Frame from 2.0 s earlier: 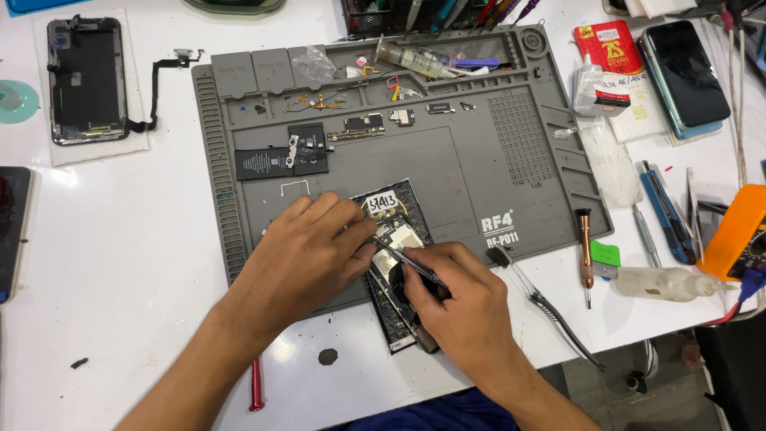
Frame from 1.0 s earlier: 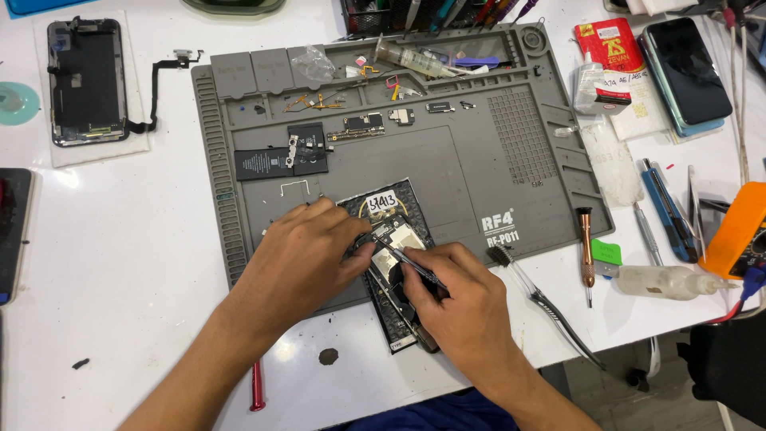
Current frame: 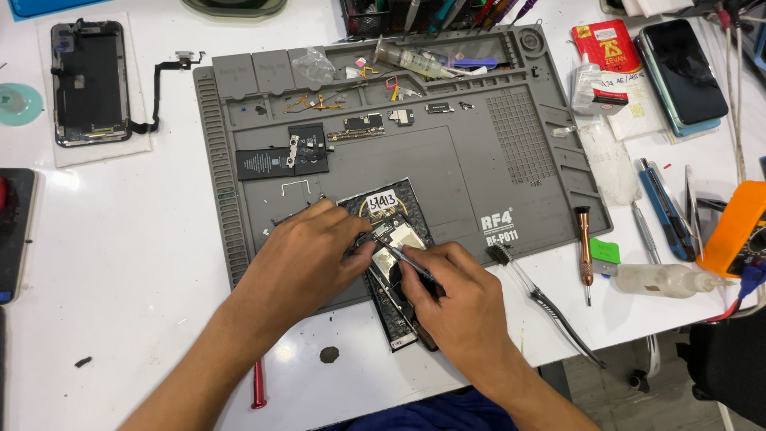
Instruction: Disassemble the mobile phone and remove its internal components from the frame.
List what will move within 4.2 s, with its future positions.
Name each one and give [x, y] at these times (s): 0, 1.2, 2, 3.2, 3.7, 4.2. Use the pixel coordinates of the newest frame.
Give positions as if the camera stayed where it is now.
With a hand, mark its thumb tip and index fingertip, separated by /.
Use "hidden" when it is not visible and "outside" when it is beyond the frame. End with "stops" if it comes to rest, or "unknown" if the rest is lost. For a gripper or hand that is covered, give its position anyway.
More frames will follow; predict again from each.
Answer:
metal tweezers with black grip: [409, 262] [407, 260] [398, 254] stops

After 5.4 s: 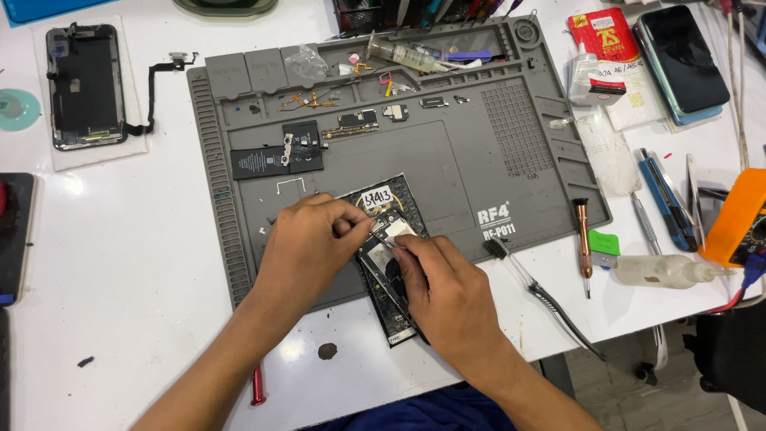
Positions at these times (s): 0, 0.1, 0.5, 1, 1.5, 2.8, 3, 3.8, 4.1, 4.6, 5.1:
metal tweezers with black grip: [394, 247] [403, 261] [404, 259] [402, 250] [405, 258] [400, 251] [401, 262] [405, 262] [401, 249] [405, 262] [545, 236]
opened phone frame: [394, 274] [396, 278] [394, 276] [395, 275] [395, 276] [395, 277] [397, 279] [396, 276] [396, 275] [395, 274] [411, 277]
right hand: [399, 256]/[400, 241] [396, 260]/[400, 241] [394, 263]/[400, 241] [397, 257]/[402, 243] [394, 259]/[401, 238] [397, 253]/[398, 242] [388, 254]/[395, 237] [387, 254]/[396, 237] [390, 247]/[396, 240] [381, 250]/[391, 249] [517, 234]/[525, 210]

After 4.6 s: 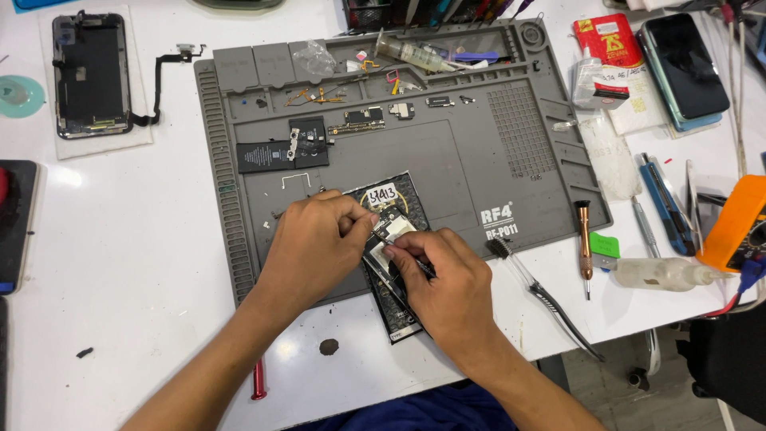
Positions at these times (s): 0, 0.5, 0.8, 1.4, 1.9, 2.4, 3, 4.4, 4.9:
metal tweezers with black grip: [410, 257] [551, 235] [569, 199] [553, 190] [566, 193] [580, 195] [568, 194] [446, 258] [447, 263]
opened phone frame: [400, 269] [416, 273] [414, 271] [414, 270] [415, 270] [414, 271] [415, 272] [415, 284] [415, 284]
copper-coloured screwdriver: [585, 245] [585, 245] [576, 251] [563, 261] [563, 256] [565, 259] [565, 264] [585, 248] [585, 248]
left hand: [366, 216]/[370, 228] [373, 233]/[366, 224] [373, 232]/[369, 224] [371, 231]/[367, 225] [370, 232]/[367, 226] [369, 232]/[367, 226] [368, 232]/[368, 221] [401, 234]/[415, 225] [403, 233]/[414, 227]
right hand: [387, 245]/[397, 245] [523, 233]/[532, 209] [563, 197]/[552, 185] [551, 196]/[539, 173] [563, 200]/[549, 176] [576, 201]/[569, 175] [572, 203]/[566, 186] [433, 252]/[432, 239] [429, 254]/[430, 236]

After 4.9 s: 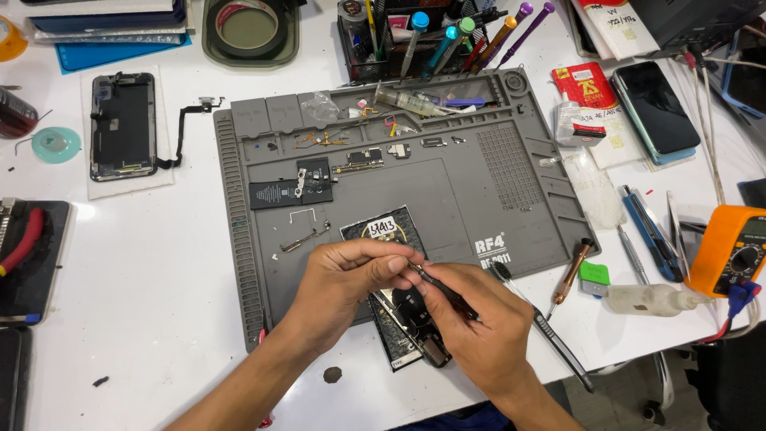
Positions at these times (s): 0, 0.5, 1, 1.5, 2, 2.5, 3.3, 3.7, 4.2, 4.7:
metal tweezers with black grip: [444, 290] [438, 280] [431, 279] [422, 281] [418, 278] [416, 276] [416, 274] [415, 269] [413, 266] [406, 265]
opened phone frame: [414, 310] [414, 310] [411, 301] [409, 301] [407, 302] [408, 301] [407, 300] [406, 298] [408, 299] [402, 293]
left hand: [402, 262]/[413, 256] [405, 257]/[414, 247] [378, 261]/[387, 245] [379, 261]/[383, 251] stops
right hand: [427, 282]/[427, 264] [427, 281]/[431, 263] [420, 274]/[421, 259] [414, 283]/[413, 267] [413, 283]/[411, 266] [411, 282]/[410, 265] [408, 280]/[415, 264] [409, 277]/[417, 258] [411, 270]/[418, 257] [402, 275]/[411, 251]

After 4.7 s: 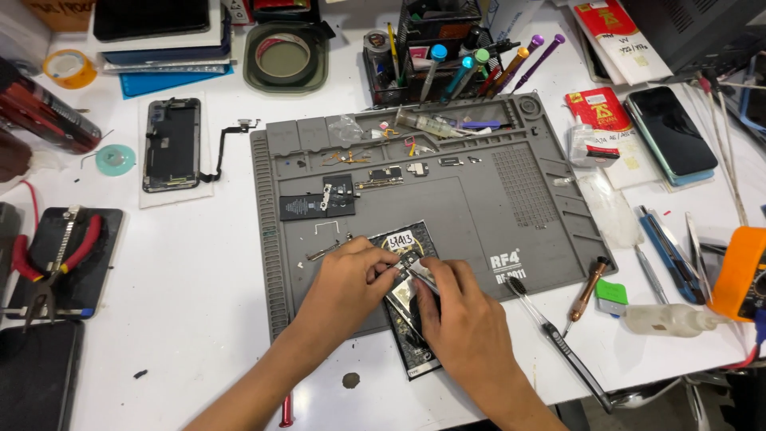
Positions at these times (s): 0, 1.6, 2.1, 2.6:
opened phone frame: [416, 305] [408, 318] stops

